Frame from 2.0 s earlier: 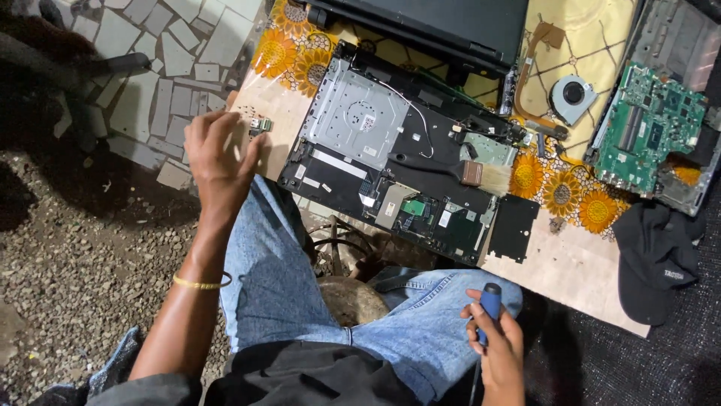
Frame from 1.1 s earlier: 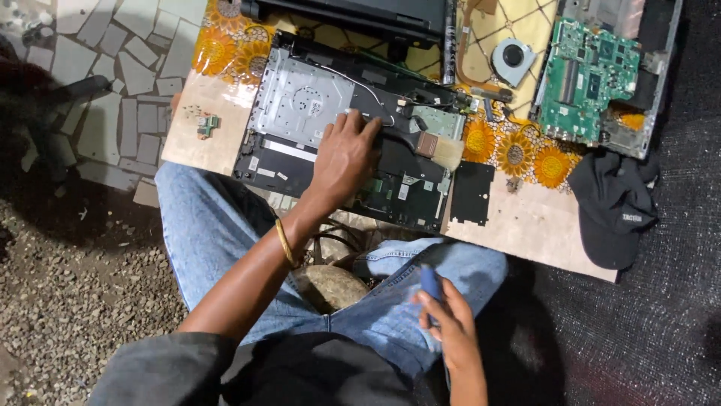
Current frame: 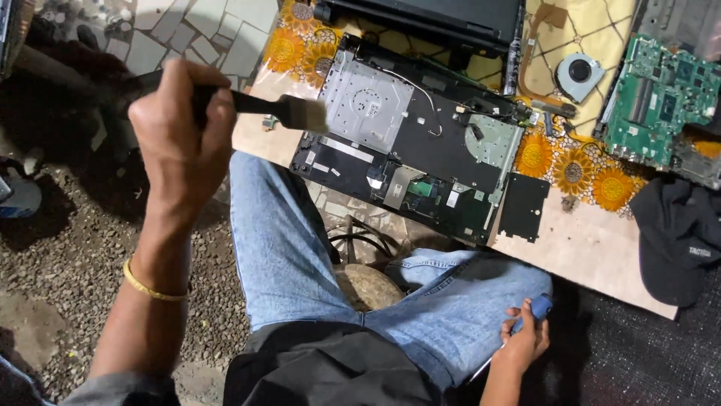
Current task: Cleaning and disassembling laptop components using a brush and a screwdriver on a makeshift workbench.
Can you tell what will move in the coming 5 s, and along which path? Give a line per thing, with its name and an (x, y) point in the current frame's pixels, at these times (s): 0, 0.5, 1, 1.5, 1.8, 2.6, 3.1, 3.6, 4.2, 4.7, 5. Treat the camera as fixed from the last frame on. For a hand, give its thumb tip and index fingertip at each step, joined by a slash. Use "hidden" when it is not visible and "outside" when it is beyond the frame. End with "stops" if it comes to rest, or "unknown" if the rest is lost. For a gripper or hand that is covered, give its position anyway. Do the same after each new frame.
black-handled paintbrush: (237, 103) (261, 119) (286, 144) (280, 145) (281, 151) (285, 161) (284, 161) (279, 171) (277, 173) (293, 153) (297, 152)
blue-handled screwdriver: (520, 324) (523, 326) (526, 324) (529, 326) (529, 325) (528, 325) (528, 324) (529, 325) (528, 318) (525, 171) (551, 172)
left hand: (221, 88)/(222, 87) (255, 103)/(256, 112) (282, 124)/(278, 145) (277, 135)/(271, 145) (285, 150)/(277, 155) (280, 163)/(276, 175) (280, 165)/(278, 173) (276, 167)/(274, 174) (278, 166)/(273, 173) (290, 162)/(288, 161) (296, 163)/(294, 161)
right hand: (527, 304)/(529, 301) (527, 306)/(530, 304) (531, 305)/(533, 306) (528, 310)/(533, 311) (527, 309)/(531, 309) (525, 308)/(531, 309) (525, 307)/(531, 308) (527, 309)/(533, 310) (529, 301)/(532, 303) (519, 185)/(532, 165) (549, 161)/(561, 160)

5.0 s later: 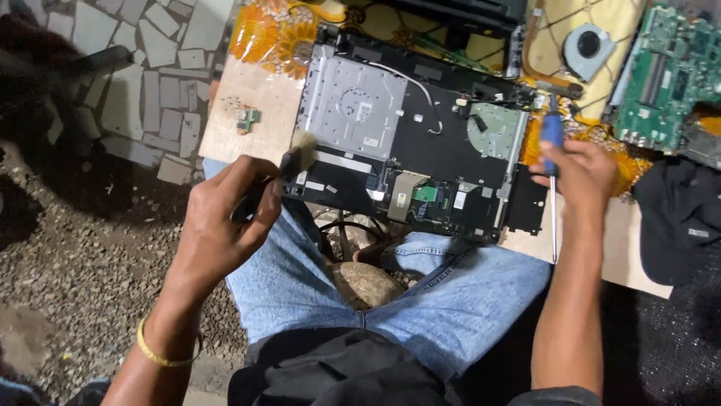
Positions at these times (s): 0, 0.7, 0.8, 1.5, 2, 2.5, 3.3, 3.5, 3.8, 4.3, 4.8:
black-handled paintbrush: (277, 177) (348, 141) (373, 125) (426, 69) (436, 76) (416, 65) (371, 56) (347, 51) (341, 52) (321, 51) (385, 65)
blue-handled screwdriver: (552, 160) (531, 153) stops
left hand: (277, 190)/(275, 187) (359, 143)/(366, 132) (383, 135)/(389, 125) (429, 85)/(445, 70) (433, 84)/(450, 72) (413, 74)/(420, 61) (380, 51)/(376, 52) (362, 54)/(364, 42) (342, 45)/(343, 38) (330, 40)/(326, 51) (397, 62)/(390, 66)
right hand: (550, 150)/(562, 146) (506, 148)/(552, 140) (504, 149)/(550, 143) (497, 149)/(540, 144) stops

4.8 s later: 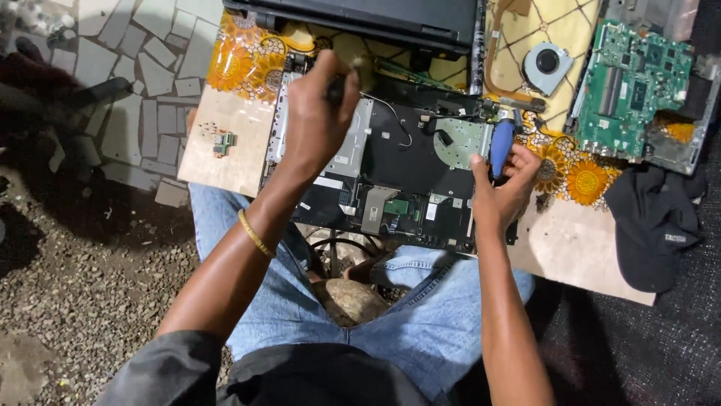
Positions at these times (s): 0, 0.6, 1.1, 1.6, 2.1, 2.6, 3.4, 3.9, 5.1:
black-handled paintbrush: (344, 83) (445, 98) (474, 100) (504, 101) (434, 97) (490, 129) (483, 138) (472, 163) (397, 132)
left hand: (355, 80)/(348, 85) (452, 103)/(449, 100) (483, 97)/(476, 99) (499, 94)/(501, 90) (479, 99)/(480, 98) (506, 133)/(504, 121) (486, 150)/(484, 145) (478, 171)/(474, 166) (409, 144)/(412, 137)

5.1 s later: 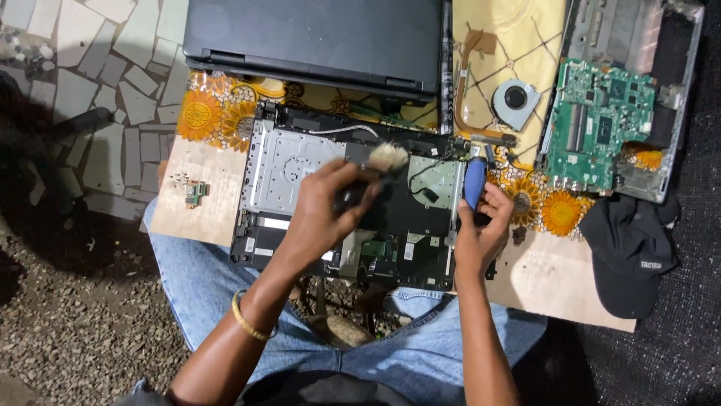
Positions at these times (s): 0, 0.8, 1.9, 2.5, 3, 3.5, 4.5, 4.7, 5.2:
black-handled paintbrush: (365, 178) (278, 202) (367, 138) (429, 204) (412, 200) (384, 266) (410, 291) (411, 292) (410, 299)
left hand: (378, 189)/(380, 182) (269, 211)/(279, 195) (375, 146)/(382, 150) (441, 216)/(438, 221) (416, 215)/(418, 212) (387, 279)/(396, 271) (413, 296)/(406, 301) (414, 296)/(405, 302) (412, 298)/(400, 309)

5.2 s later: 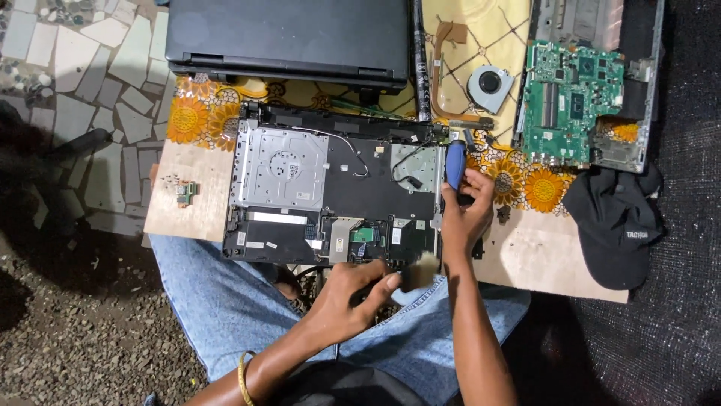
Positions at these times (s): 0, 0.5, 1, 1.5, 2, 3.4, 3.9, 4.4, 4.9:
black-handled paintbrush: (394, 282) (405, 287) (407, 282) (414, 275) (405, 276) (402, 279) (390, 292) (374, 369) hidden
left hand: (395, 279)/(386, 293) (406, 301)/(404, 297) (417, 284)/(414, 282) (417, 288)/(416, 284) (414, 267)/(400, 285) (421, 278)/(404, 275) (403, 299)/(399, 298) outside unknown

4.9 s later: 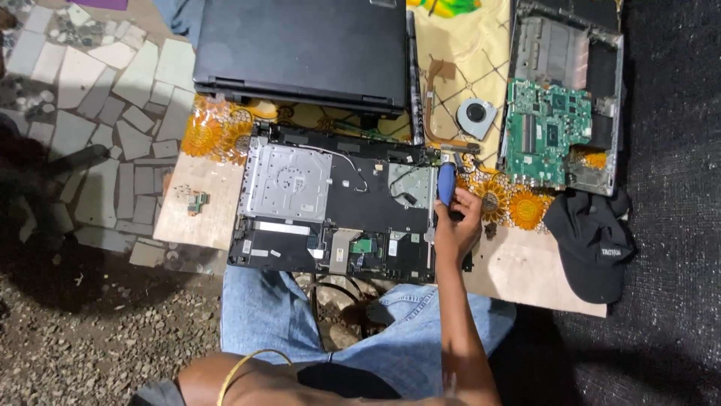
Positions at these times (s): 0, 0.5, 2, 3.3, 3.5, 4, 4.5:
black-handled paintbrush: hidden hidden (398, 224) (300, 221) (325, 270) (279, 227) (318, 229)

